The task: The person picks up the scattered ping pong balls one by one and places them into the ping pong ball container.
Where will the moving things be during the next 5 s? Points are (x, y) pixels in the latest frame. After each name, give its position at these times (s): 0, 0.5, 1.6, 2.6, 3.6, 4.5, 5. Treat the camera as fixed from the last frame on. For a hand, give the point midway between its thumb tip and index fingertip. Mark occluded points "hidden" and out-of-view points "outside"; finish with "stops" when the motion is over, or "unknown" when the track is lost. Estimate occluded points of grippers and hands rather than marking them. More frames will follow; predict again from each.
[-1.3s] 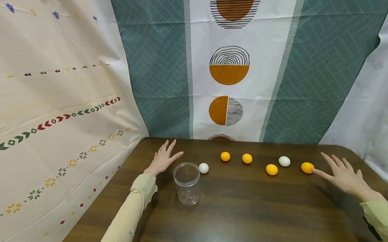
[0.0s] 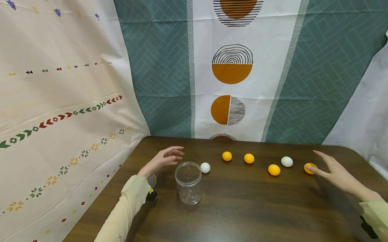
clear plastic jar: (189, 184) (189, 184) (189, 184) (193, 184) (198, 184) (201, 184) (206, 184)
left hand: (177, 154) (179, 166) (184, 172) (188, 172) (193, 173) (197, 173) (201, 173)
right hand: (312, 159) (308, 159) (308, 159) (305, 161) (309, 166) stops

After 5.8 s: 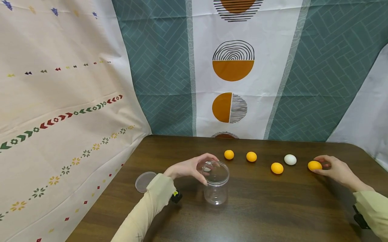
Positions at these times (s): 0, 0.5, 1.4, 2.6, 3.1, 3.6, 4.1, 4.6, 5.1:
clear plastic jar: (216, 183) (218, 183) (228, 183) (230, 183) stops
orange ping pong ball: (315, 166) (315, 166) (314, 166) (313, 162) (309, 159) (300, 156) (293, 155) (287, 154) (280, 154)
left hand: (210, 172) (214, 172) (224, 172) (227, 173) stops
right hand: (312, 166) (311, 166) (311, 166) (310, 162) (306, 159) (299, 156) (291, 155) (286, 154) (280, 153)

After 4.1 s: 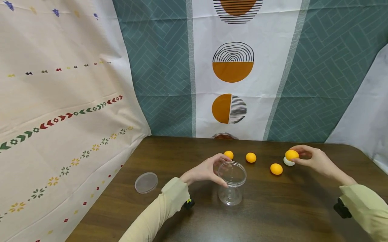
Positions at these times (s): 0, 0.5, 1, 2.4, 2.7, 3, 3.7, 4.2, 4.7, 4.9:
orange ping pong ball: (292, 155) (286, 155) (280, 154) (263, 155) (260, 156) (258, 156) (250, 158) (244, 159) (241, 161) (241, 161)
right hand: (290, 155) (285, 155) (280, 153) (263, 154) (260, 155) (256, 157) (250, 159) (245, 161) (241, 163) (240, 164)

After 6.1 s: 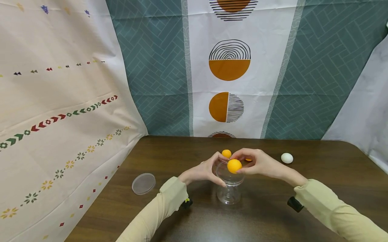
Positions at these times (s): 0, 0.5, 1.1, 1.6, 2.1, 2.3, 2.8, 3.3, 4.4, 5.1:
orange ping pong ball: (234, 166) (233, 168) (233, 194) stops
right hand: (233, 167) (232, 167) (232, 168) (233, 166) (237, 165) (240, 162) (250, 158) (260, 153) (270, 147) (275, 147)

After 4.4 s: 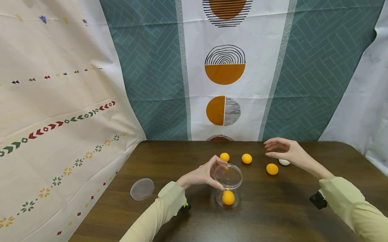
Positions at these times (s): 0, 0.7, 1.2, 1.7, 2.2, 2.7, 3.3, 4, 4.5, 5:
right hand: (266, 149) (272, 148) (275, 148) (279, 149) (282, 149) (283, 150) (285, 151) (286, 153) stops

